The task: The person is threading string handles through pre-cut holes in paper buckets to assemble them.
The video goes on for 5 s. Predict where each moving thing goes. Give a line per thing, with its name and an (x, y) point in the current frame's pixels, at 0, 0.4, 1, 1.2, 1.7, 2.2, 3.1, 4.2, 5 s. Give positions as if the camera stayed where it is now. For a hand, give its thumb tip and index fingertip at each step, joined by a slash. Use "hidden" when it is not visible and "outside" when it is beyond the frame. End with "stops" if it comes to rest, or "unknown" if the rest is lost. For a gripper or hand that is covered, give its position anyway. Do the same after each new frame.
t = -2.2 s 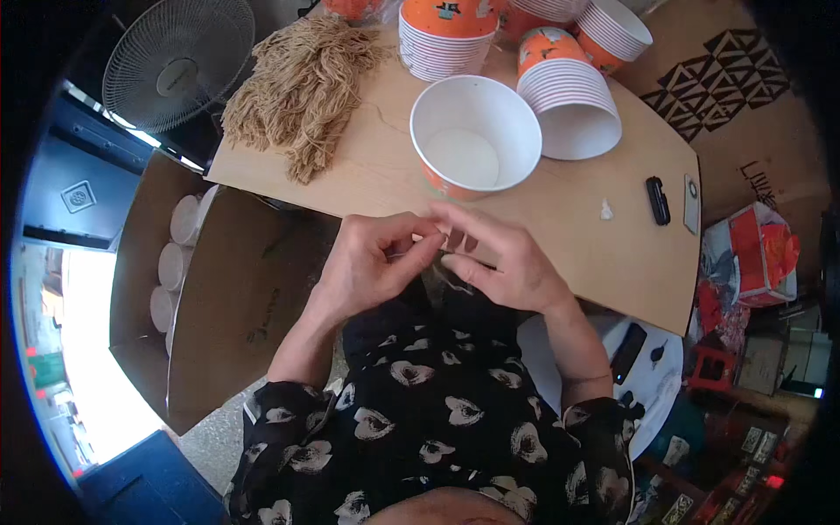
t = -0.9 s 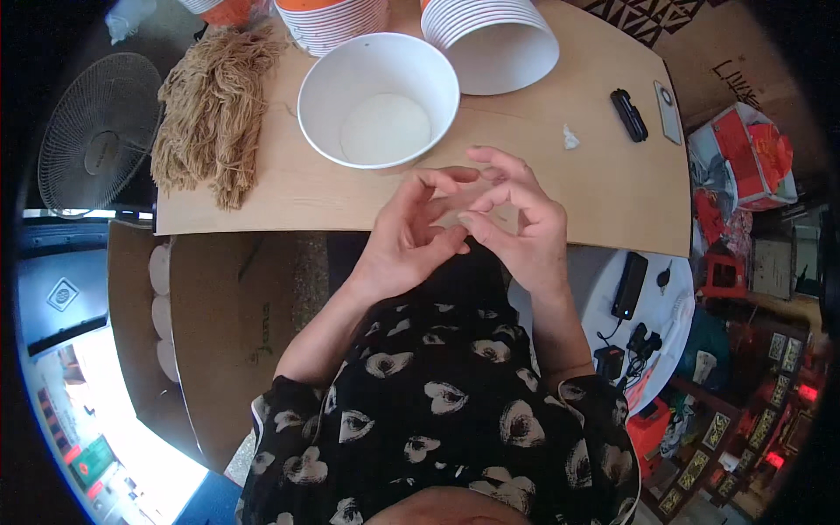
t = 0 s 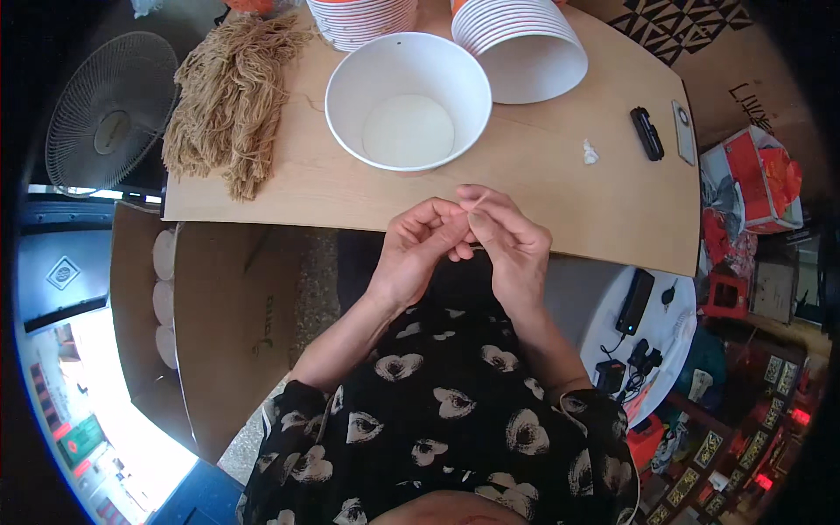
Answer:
single tan string: (474, 207) (436, 210) (438, 234) (442, 239) (446, 253) (447, 253) (447, 251) (447, 172) (483, 151)
left hand: (459, 221)/(468, 218) (388, 177)/(393, 149) (392, 175)/(395, 163) (396, 180)/(400, 168) (398, 180)/(401, 168) (397, 180)/(400, 166) (404, 181)/(408, 169) (428, 146)/(428, 146) (470, 117)/(493, 120)
right hand: (476, 217)/(465, 205) (441, 213)/(435, 219) (421, 191)/(420, 206) (427, 188)/(424, 202) (431, 196)/(434, 208) (432, 190)/(430, 199) (436, 180)/(433, 193) (469, 182)/(463, 176) (494, 127)/(489, 121)

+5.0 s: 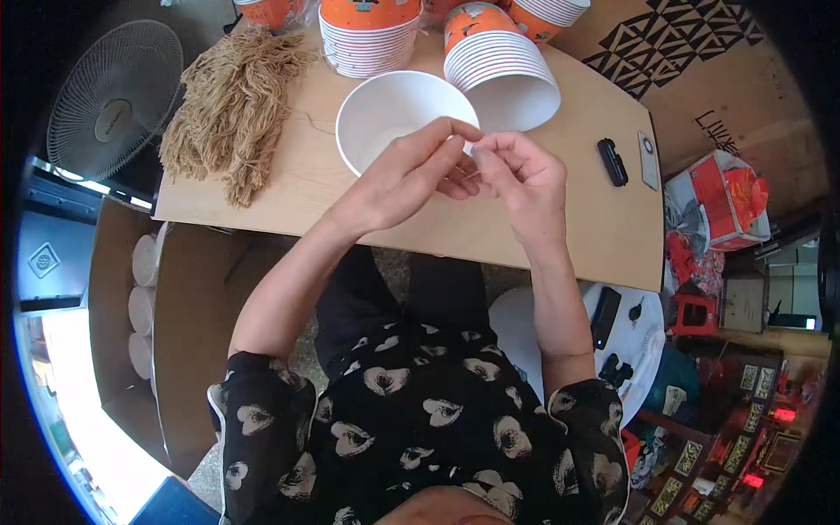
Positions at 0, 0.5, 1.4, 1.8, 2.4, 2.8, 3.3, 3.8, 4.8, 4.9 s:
single tan string: (470, 172) (475, 183) (498, 211) (489, 211) (486, 182) (462, 182) (510, 184) (498, 189) (516, 190) (514, 192)
left hand: (461, 142)/(479, 146) (473, 168)/(480, 169) (457, 164)/(463, 161) (459, 164)/(464, 161) (461, 174)/(465, 165) (459, 170)/(468, 159) (510, 165)/(520, 165) (485, 187)/(493, 169) (501, 191)/(497, 198) (500, 191)/(496, 198)
right hand: (479, 152)/(476, 147) (488, 163)/(490, 177) (557, 187)/(564, 183) (558, 178)/(560, 173) (492, 180)/(488, 180) (466, 192)/(447, 187) (526, 183)/(524, 183) (508, 193)/(502, 183) (542, 180)/(518, 194) (539, 178)/(515, 197)

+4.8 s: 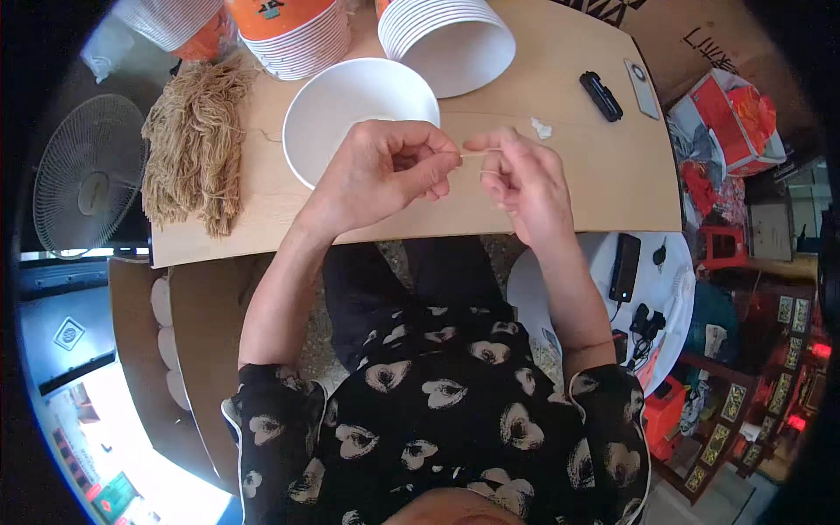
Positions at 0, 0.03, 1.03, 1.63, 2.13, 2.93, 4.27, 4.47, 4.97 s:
single tan string: (475, 154) (474, 156) (450, 166) (453, 160) (459, 152) (444, 153) (436, 158) (441, 157) (438, 149)
left hand: (455, 159)/(456, 167) (454, 159)/(454, 168) (445, 144)/(455, 165) (445, 148)/(455, 167) (435, 159)/(447, 164) (429, 160)/(434, 124) (423, 150)/(431, 150) (425, 154)/(432, 147) (427, 161)/(429, 152)
right hand: (504, 135)/(482, 156) (501, 134)/(480, 160) (480, 157)/(477, 159) (484, 148)/(484, 152) (480, 135)/(474, 135) (445, 142)/(443, 146) (443, 166)/(444, 152) (446, 163)/(448, 150) (445, 153)/(442, 153)

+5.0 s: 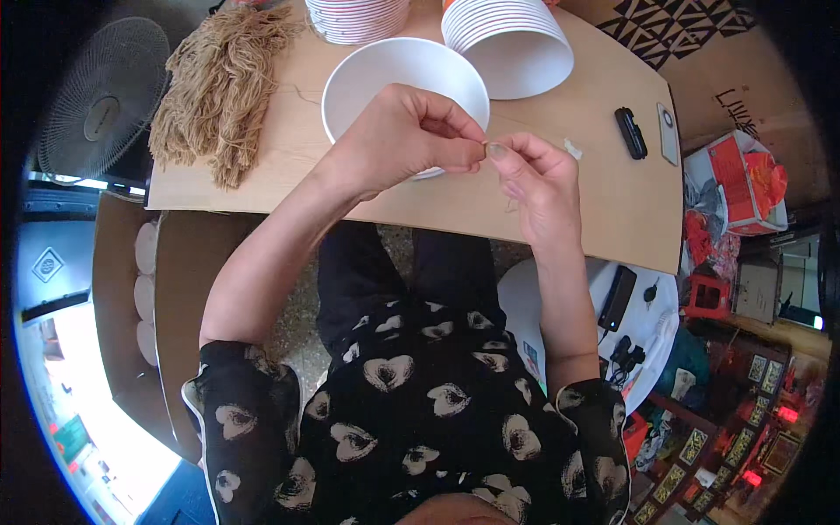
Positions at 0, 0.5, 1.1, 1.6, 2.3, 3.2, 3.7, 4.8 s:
single tan string: (487, 146) (487, 145) (483, 142) (479, 147) (479, 156) (477, 162) (476, 159) (485, 154)
right hand: (494, 152)/(487, 151) (496, 145)/(492, 151) (501, 150)/(496, 141) (485, 155)/(481, 148) (484, 151)/(486, 145) (484, 154)/(479, 152) (493, 149)/(480, 148) (512, 142)/(500, 139)

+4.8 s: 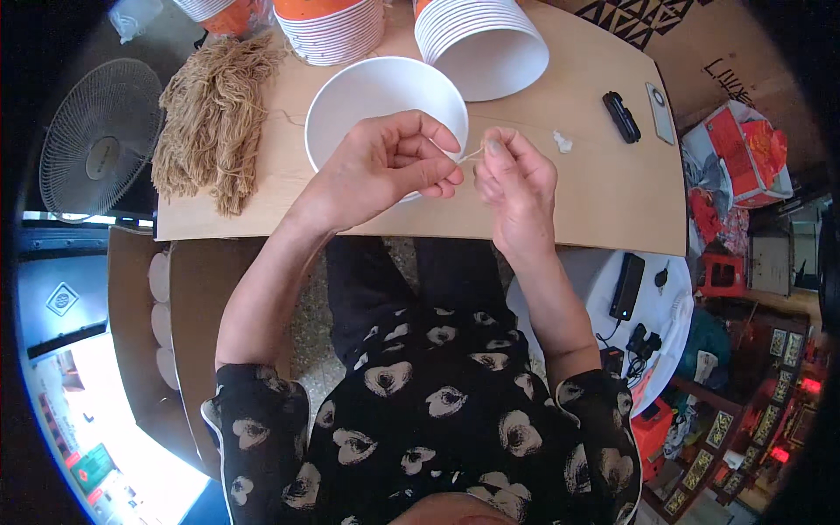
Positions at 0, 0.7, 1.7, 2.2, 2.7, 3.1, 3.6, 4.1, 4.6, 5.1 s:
orange paper bucket with white inside: (386, 108) (386, 108) (386, 108) (361, 128) (353, 147) (335, 118) stops
single tan string: (465, 157) (472, 166) (475, 158) (403, 195) (439, 174) (347, 125) (348, 201) (336, 219) (324, 216) (377, 208)
left hand: (446, 165)/(454, 153) (451, 173)/(452, 169) (427, 209)/(433, 181) (343, 203)/(340, 188) (304, 108)/(324, 86) (481, 212)/(485, 148) (411, 261)/(414, 249) (370, 253)/(369, 244) (363, 265)/(362, 256) (385, 267)/(368, 220)
right hand: (490, 142)/(479, 141) (490, 170)/(488, 164) (543, 127)/(535, 120) (548, 215)/(548, 217) (585, 218)/(572, 224) (494, 251)/(494, 246) (447, 251)/(445, 251) (446, 211)/(436, 214) (399, 234)/(388, 228) (391, 243)/(389, 241)

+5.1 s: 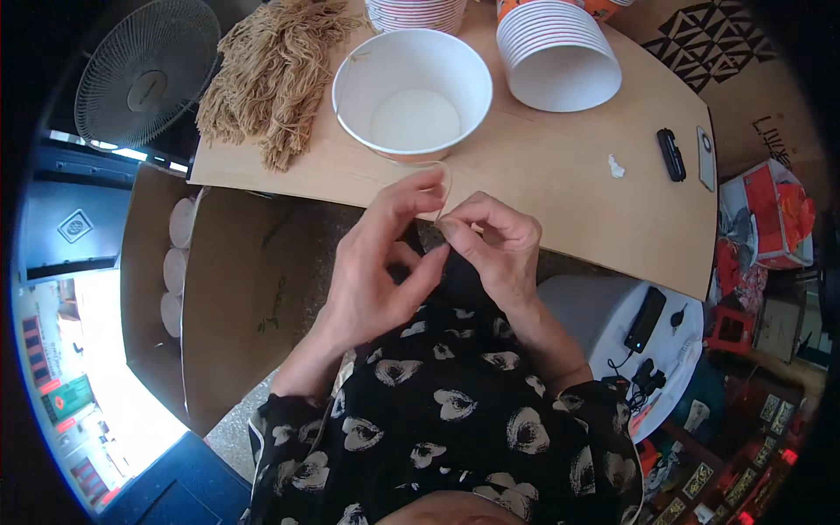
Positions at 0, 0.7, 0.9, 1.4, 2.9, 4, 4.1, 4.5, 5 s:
single tan string: (444, 190) (472, 186) (474, 180) (469, 176) (476, 139) (474, 151) (473, 174) (458, 192) (461, 188)
left hand: (441, 250)/(436, 200) (469, 196)/(471, 195) (470, 192)/(473, 190) (460, 190)/(471, 180) (448, 147)/(447, 134) (462, 160)/(473, 116) (470, 184)/(496, 145) (442, 193)/(445, 178) (452, 172)/(452, 167)
right hand: (448, 228)/(447, 226) (501, 189)/(494, 173) (498, 196)/(492, 179) (471, 205)/(471, 191) (475, 153)/(485, 163) (484, 164)/(485, 157) (484, 180)/(480, 175) (471, 196)/(465, 195) (470, 189)/(466, 186)

